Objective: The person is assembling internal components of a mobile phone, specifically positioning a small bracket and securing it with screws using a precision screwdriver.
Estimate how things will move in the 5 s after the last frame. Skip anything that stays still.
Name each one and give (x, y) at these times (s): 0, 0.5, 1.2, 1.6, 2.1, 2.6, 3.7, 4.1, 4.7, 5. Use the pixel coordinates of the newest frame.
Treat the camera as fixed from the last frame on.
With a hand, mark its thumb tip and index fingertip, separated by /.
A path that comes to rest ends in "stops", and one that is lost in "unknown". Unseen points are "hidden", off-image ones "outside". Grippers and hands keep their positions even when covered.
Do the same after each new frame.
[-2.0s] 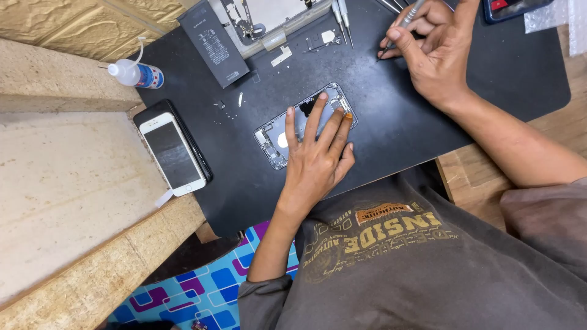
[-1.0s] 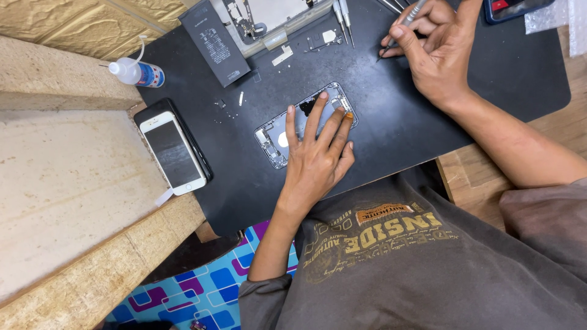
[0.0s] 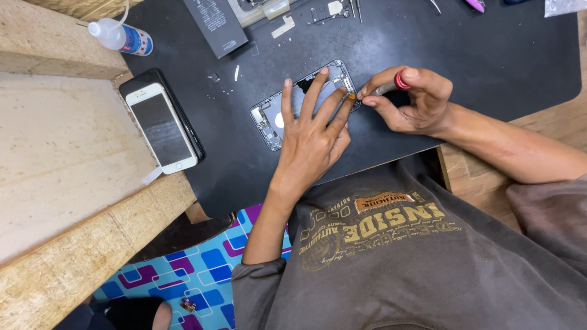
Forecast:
silver precision screwdriver with red cap: (384, 89) (379, 89) (373, 97) (367, 101) (364, 102) (363, 101) (359, 102) (361, 100) (422, 21) (419, 6)
right hand: (367, 97)/(413, 75) (362, 100)/(399, 75) (362, 104)/(382, 92) (358, 105)/(373, 94) (355, 107)/(367, 99) (354, 105)/(368, 97) (356, 106)/(361, 100) (354, 106)/(362, 94) (395, 34)/outside (408, 12)/outside

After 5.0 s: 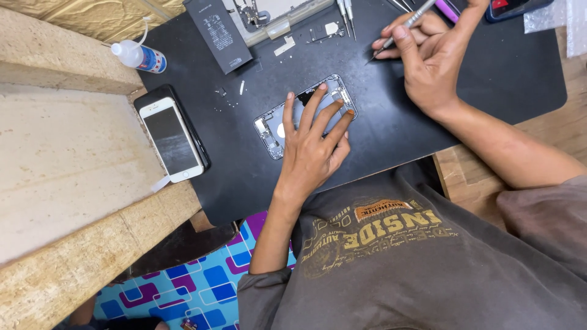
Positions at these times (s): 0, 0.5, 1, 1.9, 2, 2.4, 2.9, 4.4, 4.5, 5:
right hand: (399, 31)/outside (397, 23)/outside (398, 21)/outside (399, 23)/outside (400, 24)/outside (396, 35)/outside (387, 47)/(430, 12) (404, 31)/outside stops

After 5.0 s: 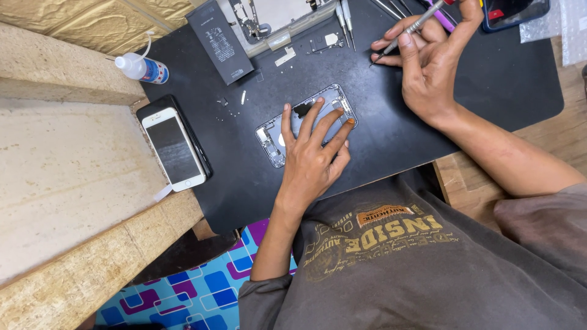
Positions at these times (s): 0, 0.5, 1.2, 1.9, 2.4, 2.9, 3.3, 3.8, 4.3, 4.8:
silver precision screwdriver with red cap: (414, 27) (409, 28) (410, 27) (378, 96) (374, 97) (370, 100) (361, 106) (359, 107) stops
right hand: (402, 36)/outside (404, 33)/outside (404, 33)/outside (371, 103)/(399, 70) (369, 102)/(393, 71) (361, 106)/(383, 76) (353, 113)/(367, 94) (349, 112)/(363, 95) (349, 112)/(359, 99) (347, 114)/(357, 97)

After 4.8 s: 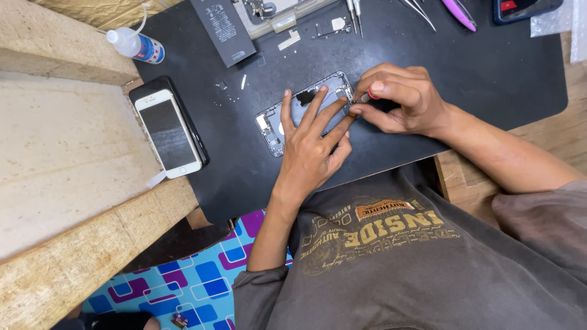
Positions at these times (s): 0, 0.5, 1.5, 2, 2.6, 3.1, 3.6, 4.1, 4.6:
silver precision screwdriver with red cap: (364, 97) (372, 88) (356, 103) (351, 104) (362, 94) (393, 71) (425, 27) (404, 21) (399, 20)
left hand: (344, 130)/(353, 116) (345, 130)/(354, 116) (325, 115)/(323, 99) (337, 118)/(326, 96) (334, 113)/(328, 88) (334, 107)/(341, 80) (332, 107)/(338, 80) stops
right hand: (354, 104)/(367, 86) (358, 96)/(377, 70) (355, 90)/(350, 85) (352, 91)/(347, 86) (356, 85)/(347, 85) (381, 69)/(367, 63) (409, 40)/(421, 21) (392, 29)/outside (388, 27)/outside

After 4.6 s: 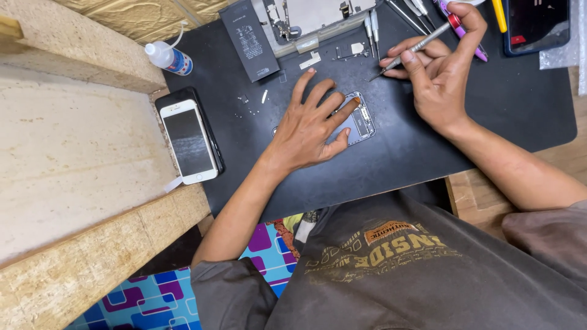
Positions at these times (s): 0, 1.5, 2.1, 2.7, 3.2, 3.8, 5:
silver precision screwdriver with red cap: (415, 48) (421, 45) (405, 115) (393, 121) (383, 128) (376, 133) (378, 130)
right hand: (405, 52)/(453, 11) (405, 52)/(456, 8) (390, 121)/(427, 96) (377, 129)/(409, 107) (375, 134)/(393, 115) (372, 135)/(382, 127) (366, 134)/(385, 121)

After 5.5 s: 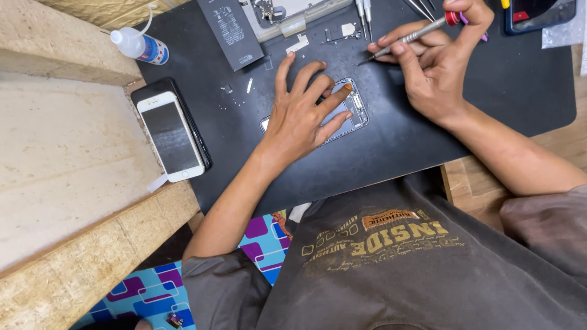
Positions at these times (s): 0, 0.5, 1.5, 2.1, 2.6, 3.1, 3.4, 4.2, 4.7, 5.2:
silver precision screwdriver with red cap: (412, 38) (412, 36) (418, 30) (396, 111) (386, 117) (372, 124) (364, 130) (363, 127) stops
right hand: (396, 43)/(441, 12) (397, 42)/(443, 10) (404, 37)/outside (380, 118)/(420, 93) (370, 126)/(400, 106) (367, 131)/(377, 120) (363, 134)/(362, 136) (367, 128)/(364, 125) (359, 128)/(369, 124) (357, 128)/(371, 124)

